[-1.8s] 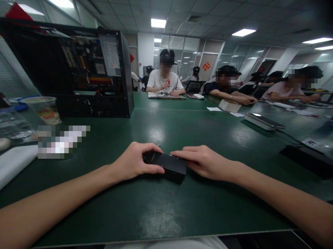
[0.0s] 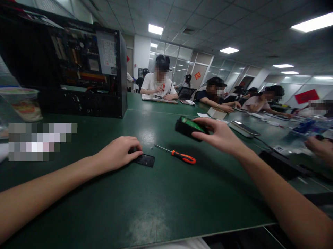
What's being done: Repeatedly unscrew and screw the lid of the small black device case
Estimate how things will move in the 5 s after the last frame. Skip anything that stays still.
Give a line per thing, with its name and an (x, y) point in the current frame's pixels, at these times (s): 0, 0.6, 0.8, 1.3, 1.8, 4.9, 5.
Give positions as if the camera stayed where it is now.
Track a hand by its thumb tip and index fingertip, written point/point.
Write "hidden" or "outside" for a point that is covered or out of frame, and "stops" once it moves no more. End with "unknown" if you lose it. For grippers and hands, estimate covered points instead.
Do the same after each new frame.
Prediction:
small black device case: (192, 129) (246, 141) stops
flat black case lid: (140, 158) (150, 160) (150, 160) (155, 160) (246, 128) (246, 136) (246, 136)
small black device case: (278, 165) (278, 165) (278, 165) (278, 165) (278, 165) hidden (169, 164)
flat black case lid: (280, 160) (280, 160) (280, 160) (280, 160) (280, 160) hidden (169, 159)
left hand: (143, 153)/(142, 154) (149, 158)/(153, 156) (149, 159)/(155, 154) (154, 163)/(163, 155) (153, 157)/(159, 149) (157, 169)/(160, 148) (156, 171)/(160, 151)
right hand: (193, 135)/(192, 124) (242, 137)/(249, 140) (237, 133)/(241, 134) (159, 158)/(164, 163) (238, 127)/(238, 127) unknown

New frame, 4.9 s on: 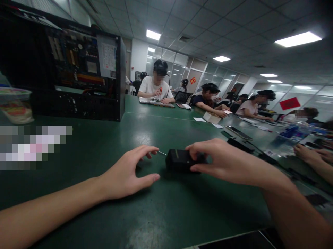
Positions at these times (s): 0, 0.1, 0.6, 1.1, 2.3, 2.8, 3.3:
orange and black screwdriver: (164, 154) (164, 154) (175, 158) (196, 140) (198, 145) (187, 142) (173, 137)
small black device case: hidden (169, 170) (161, 172) (161, 176) stops
flat black case lid: hidden (169, 164) (161, 166) (162, 170) stops
left hand: (157, 175)/(160, 153) (157, 177)/(160, 156) (159, 173)/(163, 161) (163, 178)/(168, 167) (169, 179)/(172, 167) (163, 181)/(167, 165) (162, 182)/(166, 167)

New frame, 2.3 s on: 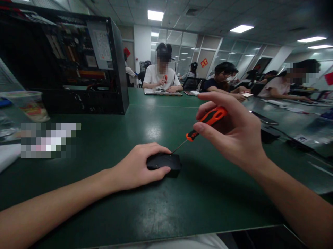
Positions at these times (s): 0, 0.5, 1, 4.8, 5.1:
orange and black screwdriver: (197, 131) (182, 129) (168, 125) (167, 131) (168, 134)
left hand: (169, 169)/(173, 157) (163, 171)/(168, 156) (162, 172)/(166, 157) (161, 160)/(166, 166) (161, 160)/(166, 167)
right hand: (192, 127)/(196, 100) (181, 125)/(185, 94) (164, 123)/(162, 91) unknown

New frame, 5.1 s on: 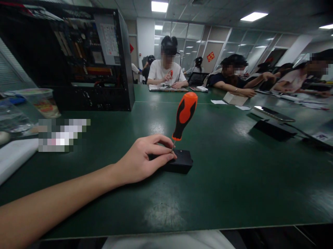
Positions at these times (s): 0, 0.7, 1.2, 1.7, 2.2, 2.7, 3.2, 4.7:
orange and black screwdriver: (180, 129) (181, 131) (178, 132) (214, 123) (209, 128) (211, 136) (217, 156) (197, 159)
small black device case: (174, 163) (174, 164) (173, 162) (172, 165) (169, 167) (169, 165) (167, 163) (169, 158)
flat black case lid: (174, 156) (171, 158) (172, 156) (173, 160) (171, 162) (171, 160) (169, 158) (171, 150)
left hand: (172, 156)/(177, 162) (172, 158)/(177, 161) (173, 158)/(174, 163) (181, 172)/(182, 157) (176, 172)/(178, 159) (178, 170)/(177, 156) (177, 168)/(175, 155) (170, 158)/(166, 146)

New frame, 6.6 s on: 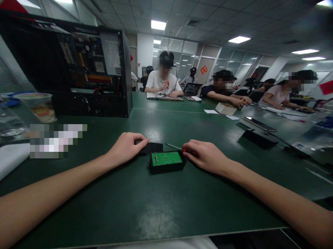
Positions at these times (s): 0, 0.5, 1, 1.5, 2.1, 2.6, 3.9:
small black device case: (167, 162) (167, 162) (288, 140) (294, 160) stops
flat black case lid: (148, 147) (149, 150) (162, 161) (169, 161) (175, 162) (258, 133) (306, 154)
left hand: (151, 141)/(148, 146) (149, 145)/(148, 147) (163, 152)/(161, 151) (165, 158)/(165, 150) (162, 163)/(172, 162) (165, 168)/(170, 168) (166, 170)/(171, 175)
right hand: (185, 153)/(182, 150) (171, 172)/(163, 152) (276, 143)/(281, 139) (259, 132)/(252, 127) (181, 161)/(178, 166) (248, 143)/(240, 136) (292, 152)/(288, 153)

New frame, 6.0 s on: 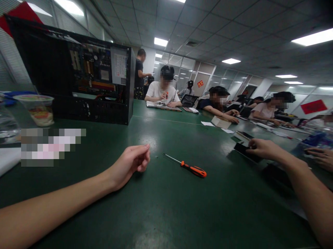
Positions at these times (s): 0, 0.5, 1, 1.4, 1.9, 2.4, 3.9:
orange and black screwdriver: (187, 166) (187, 166) (184, 163) (198, 168) (200, 145) (184, 141) (179, 152)
small black device case: (248, 152) (175, 172) (166, 176) (163, 178) (164, 180) stops
flat black case lid: (249, 147) (176, 166) (166, 170) (163, 170) (165, 173) stops
left hand: (153, 146)/(149, 160) (160, 160)/(161, 152) (163, 175)/(168, 166) (158, 176)/(167, 165) (169, 180)/(172, 169) (170, 181)/(173, 170) (163, 185)/(164, 172)
right hand: (247, 148)/(249, 147) (178, 176)/(175, 168) (183, 186)/(173, 156) (196, 172)/(190, 159) (198, 142)/(199, 142) (181, 135)/(182, 138) (174, 154)/(172, 144)

